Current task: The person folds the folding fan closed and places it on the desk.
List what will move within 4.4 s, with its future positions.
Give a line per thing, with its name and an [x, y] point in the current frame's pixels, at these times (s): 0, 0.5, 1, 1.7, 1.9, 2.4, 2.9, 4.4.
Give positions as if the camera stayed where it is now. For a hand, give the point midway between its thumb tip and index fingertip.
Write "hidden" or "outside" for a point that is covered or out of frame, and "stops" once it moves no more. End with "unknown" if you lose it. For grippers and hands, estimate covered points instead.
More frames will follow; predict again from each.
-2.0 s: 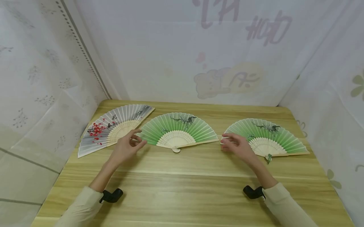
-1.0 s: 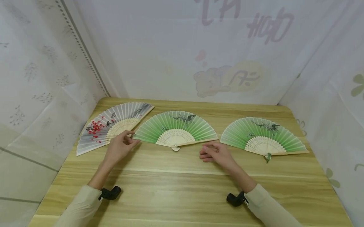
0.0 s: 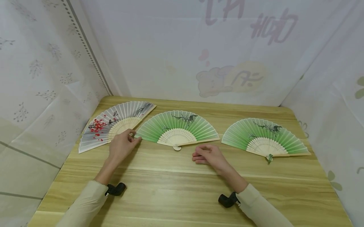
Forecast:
right hand: [191, 150] [190, 151] [190, 150] [186, 150] [186, 149] [184, 148] [184, 147] [187, 144]

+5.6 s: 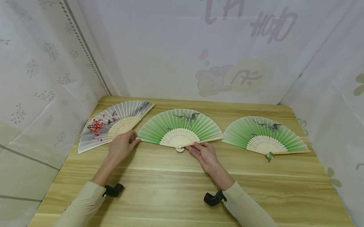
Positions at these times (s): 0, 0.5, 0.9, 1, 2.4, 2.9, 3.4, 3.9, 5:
green folding fan: [180, 127] [184, 125] [188, 121] [190, 119] [197, 112] [199, 112] stops
left hand: [133, 139] [135, 136] [139, 131] [141, 130] [147, 122] [150, 118] [152, 115] [154, 112] [162, 105]
right hand: [190, 143] [195, 141] [199, 137] [200, 135] [207, 132] [208, 131] [209, 129] stops

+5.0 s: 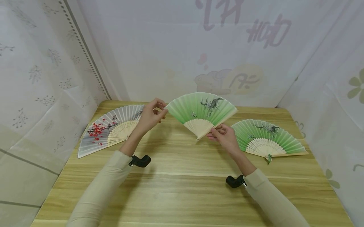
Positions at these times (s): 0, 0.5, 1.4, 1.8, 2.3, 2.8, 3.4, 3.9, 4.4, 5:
left hand: [162, 108] [163, 108] [167, 105] [170, 104] [172, 103] [175, 103] [180, 101] [183, 99] stops
right hand: [207, 130] [205, 130] [204, 130] [203, 129] [202, 129] [200, 129] [197, 129] stops

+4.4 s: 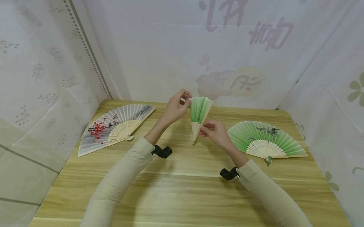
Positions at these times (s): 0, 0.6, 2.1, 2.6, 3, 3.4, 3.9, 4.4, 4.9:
green folding fan: [198, 117] [200, 117] [195, 120] [195, 121] [195, 121] [194, 121] [194, 123] [199, 127] [198, 133]
left hand: [186, 99] [187, 98] [184, 100] [186, 99] [187, 102] [187, 101] [189, 106] [191, 126] [190, 133]
right hand: [195, 128] [198, 128] [191, 130] [191, 130] [191, 131] [189, 131] [190, 129] [195, 133] [196, 137]

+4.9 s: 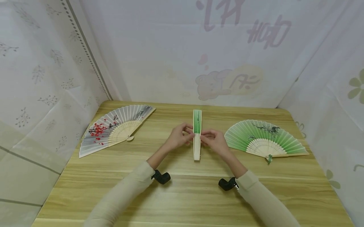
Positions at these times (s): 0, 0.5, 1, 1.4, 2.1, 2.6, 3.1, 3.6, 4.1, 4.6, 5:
green folding fan: [197, 132] [196, 136] [196, 137] stops
left hand: [190, 133] [189, 136] [189, 137] [186, 138] [175, 136] [166, 134] [153, 133] [143, 134] [130, 136] [117, 138] [107, 142]
right hand: [196, 136] [194, 139] [194, 141] [195, 141] [193, 136] [187, 133] [179, 132] [171, 132] [164, 132] [158, 129] [154, 129]

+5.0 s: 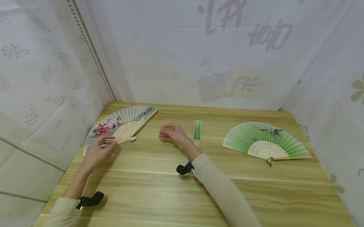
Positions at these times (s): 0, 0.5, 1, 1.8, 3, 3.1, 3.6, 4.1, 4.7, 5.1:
left hand: [110, 141] [95, 147] [83, 154] [79, 157] [78, 156] [78, 156] [78, 155] [79, 155] [79, 158] [79, 159]
right hand: [156, 129] [151, 130] [149, 131] [143, 132] [135, 131] [134, 131] [133, 131] stops

